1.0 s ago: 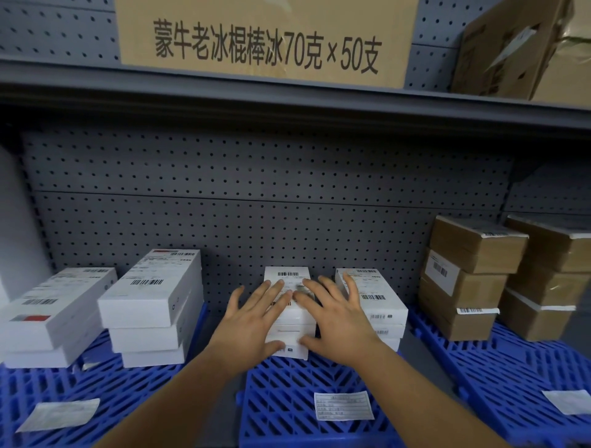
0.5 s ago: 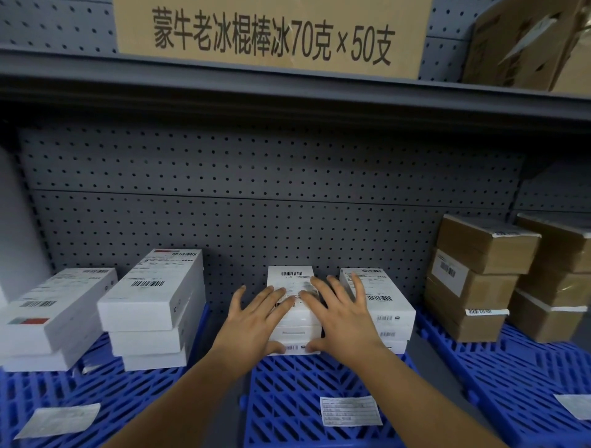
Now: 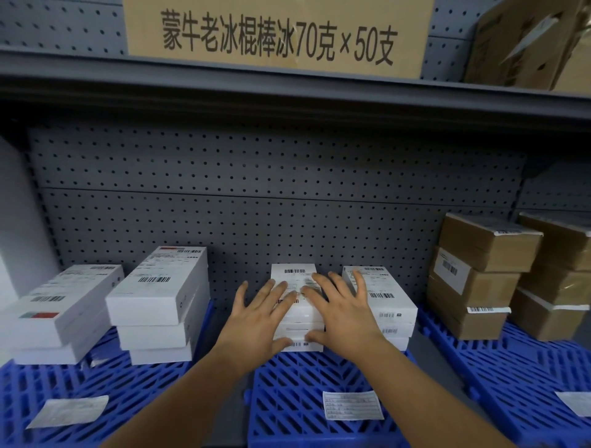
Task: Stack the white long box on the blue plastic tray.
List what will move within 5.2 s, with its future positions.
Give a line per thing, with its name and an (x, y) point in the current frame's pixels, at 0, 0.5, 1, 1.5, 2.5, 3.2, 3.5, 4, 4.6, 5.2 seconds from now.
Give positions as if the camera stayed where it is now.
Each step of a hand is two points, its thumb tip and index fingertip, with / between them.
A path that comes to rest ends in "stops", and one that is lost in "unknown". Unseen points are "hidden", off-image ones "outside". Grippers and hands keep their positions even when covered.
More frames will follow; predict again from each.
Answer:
left hand: (287, 347)/(288, 296) (286, 351)/(287, 291) (289, 352)/(284, 293) (208, 347)/(204, 284) (146, 339)/(144, 278) (135, 352)/(140, 292) (135, 353)/(135, 292) (126, 352)/(132, 292) stops
right hand: (305, 345)/(309, 291) (301, 354)/(303, 296) (291, 345)/(300, 287) (211, 342)/(223, 280) (174, 340)/(168, 277) (162, 348)/(164, 282) (165, 351)/(163, 282) (175, 353)/(165, 282) (179, 336)/(162, 274) (172, 334)/(173, 269)

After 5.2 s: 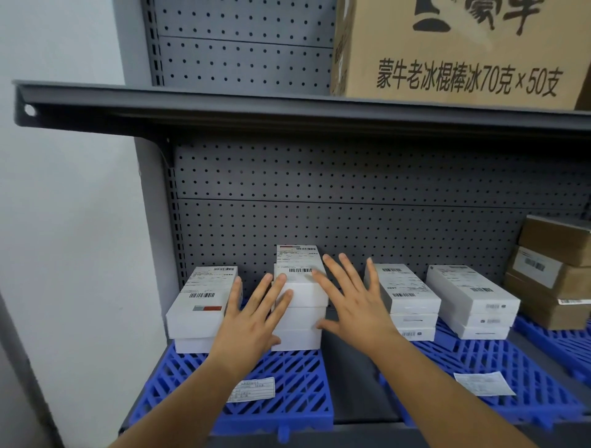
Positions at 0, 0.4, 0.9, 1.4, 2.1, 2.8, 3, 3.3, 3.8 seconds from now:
left hand: (275, 341)/(283, 287) (276, 341)/(286, 288) (274, 340)/(284, 286) (279, 341)/(282, 286) (188, 339)/(189, 301) (191, 337)/(196, 302) (188, 337)/(191, 303) (194, 339)/(192, 296) (192, 343)/(195, 295)
right hand: (317, 324)/(318, 267) (312, 329)/(313, 272) (311, 330)/(314, 270) (306, 332)/(312, 268) (200, 341)/(210, 293) (204, 341)/(223, 293) (204, 348)/(219, 297) (209, 349)/(221, 294) (209, 350)/(214, 288)

